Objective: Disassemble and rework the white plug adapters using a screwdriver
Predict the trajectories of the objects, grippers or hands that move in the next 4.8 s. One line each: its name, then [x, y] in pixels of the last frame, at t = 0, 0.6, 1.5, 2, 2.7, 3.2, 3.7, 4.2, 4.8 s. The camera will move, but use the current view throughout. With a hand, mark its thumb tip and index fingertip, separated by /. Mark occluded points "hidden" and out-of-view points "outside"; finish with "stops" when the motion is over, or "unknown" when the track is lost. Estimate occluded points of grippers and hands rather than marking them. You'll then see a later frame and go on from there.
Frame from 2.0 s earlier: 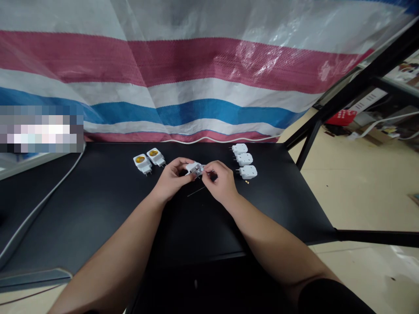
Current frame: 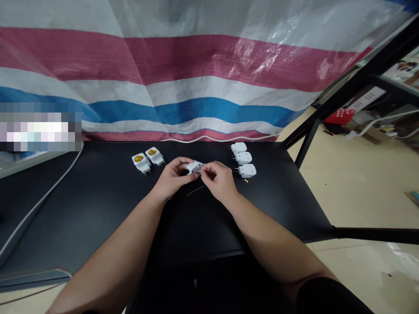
white plug adapter body: [194, 167] [192, 166] [196, 171] [196, 170] [197, 171] [194, 166] [195, 168] [195, 170] [197, 176]
left hand: [198, 177]/[194, 163] [193, 168]/[190, 161] [198, 176]/[196, 165] [198, 176]/[195, 164] [197, 179]/[198, 166] [192, 169]/[190, 159] [196, 174]/[194, 163] [196, 177]/[195, 165] [197, 181]/[197, 170]
right hand: [203, 172]/[202, 173] [230, 194]/[227, 198] [206, 171]/[203, 172] [205, 171]/[201, 171] [199, 172]/[207, 173] [198, 176]/[206, 173] [204, 170]/[205, 166] [203, 171]/[203, 168] [203, 175]/[210, 173]

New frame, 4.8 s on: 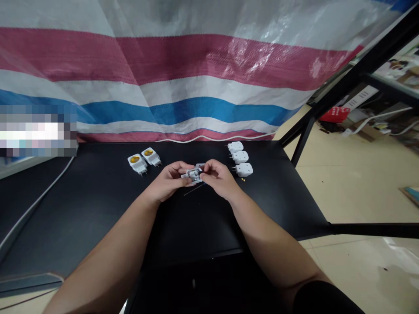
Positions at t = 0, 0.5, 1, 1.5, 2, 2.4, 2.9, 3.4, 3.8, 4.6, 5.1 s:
left hand: [194, 181]/[194, 169] [197, 182]/[195, 166] [196, 183]/[195, 170] [197, 183]/[193, 173] [199, 184]/[196, 170] [194, 171]/[189, 167] [194, 171]/[189, 171] [190, 167]/[188, 164] [188, 169]/[185, 167] [188, 172]/[183, 170] [185, 171]/[181, 168]
right hand: [199, 175]/[206, 173] [199, 170]/[201, 170] [199, 178]/[197, 170] [199, 178]/[198, 171] [200, 178]/[200, 173] [202, 175]/[202, 170] [201, 176]/[203, 170] [206, 172]/[208, 171] [218, 187]/[216, 190] [225, 193]/[222, 197] [224, 189]/[219, 189]

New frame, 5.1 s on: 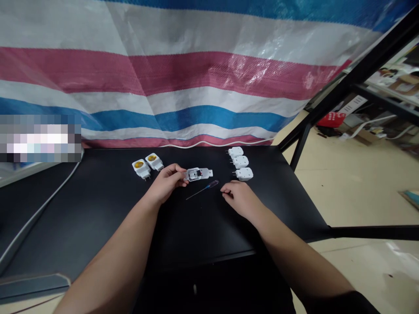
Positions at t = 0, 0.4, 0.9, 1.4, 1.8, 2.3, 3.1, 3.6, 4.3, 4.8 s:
white adapter back cover: [207, 173] [207, 173] [207, 173] [207, 173] [206, 172] [210, 175] [204, 171] [197, 175] stops
left hand: [188, 175]/[183, 173] [188, 176]/[183, 173] [188, 174]/[184, 172] [186, 173]/[182, 170] [185, 171]/[181, 170] [188, 175]/[186, 172] [195, 184]/[191, 167] [195, 184]/[192, 170] [197, 185]/[192, 172] [195, 183]/[192, 174]
right hand: [226, 194]/[221, 194] [224, 178]/[223, 182] [217, 159]/[213, 163] [210, 163]/[205, 165] [207, 181]/[202, 180] [214, 179]/[203, 176] [202, 179]/[202, 171] [193, 183]/[194, 175] [197, 181]/[194, 176] [198, 183]/[195, 178]

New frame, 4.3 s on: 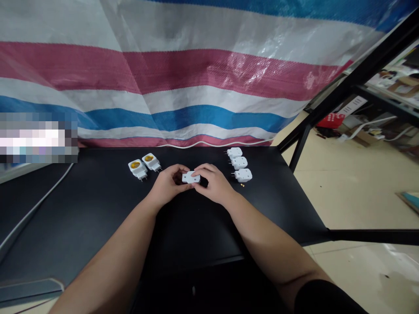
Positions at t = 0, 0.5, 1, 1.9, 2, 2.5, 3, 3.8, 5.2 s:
white plug adapter body: [191, 179] [191, 178] [194, 175] [213, 153] stops
white adapter back cover: [191, 177] [191, 176] [194, 174] [213, 150] stops
small screwdriver with dark translucent handle: [200, 190] [200, 190] [200, 190] [200, 190] [200, 190] [200, 190] [200, 190] [203, 189] [216, 166]
white plug adapter with yellow button: [151, 162] [151, 162] [151, 162] [151, 162] [151, 162] [151, 162] [151, 162] [153, 162] [200, 185]
left hand: [195, 186]/[190, 173] [192, 185]/[190, 175] [188, 179]/[188, 176] [205, 154]/[211, 151] [207, 154]/[213, 150] [198, 160]/[202, 157] [188, 172]/[191, 169] [155, 163]/[152, 156] [198, 192]/[198, 182]
right hand: [195, 183]/[192, 178] [196, 184]/[193, 179] [199, 182]/[193, 175] [191, 196]/[189, 197] [191, 196]/[189, 197] [202, 182]/[200, 177] [205, 175]/[210, 166] [204, 192]/[204, 187] [218, 163]/[219, 153]

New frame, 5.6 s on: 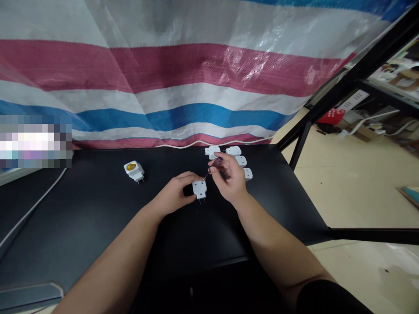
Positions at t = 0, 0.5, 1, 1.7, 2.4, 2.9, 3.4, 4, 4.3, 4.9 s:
right hand: [213, 168]/[214, 155] [209, 172]/[210, 160] [204, 176]/[204, 169] [209, 173]/[211, 166] [210, 175]/[210, 161] [206, 176]/[205, 166] [206, 177]/[206, 171] [210, 177]/[206, 167] [204, 179]/[206, 175] [209, 176]/[211, 172]

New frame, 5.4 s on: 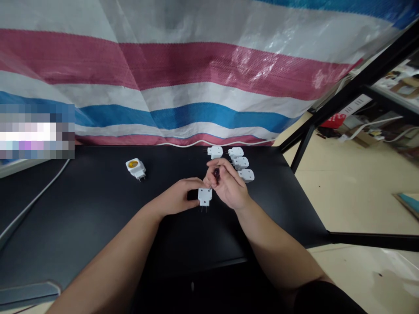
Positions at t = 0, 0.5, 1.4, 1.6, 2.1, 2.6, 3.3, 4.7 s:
right hand: [219, 169]/[209, 167] [218, 169]/[210, 175] [213, 177]/[212, 174] [219, 168]/[206, 175] [220, 170]/[207, 175] [220, 172]/[209, 173] [218, 170]/[208, 177] [227, 164]/[217, 172]

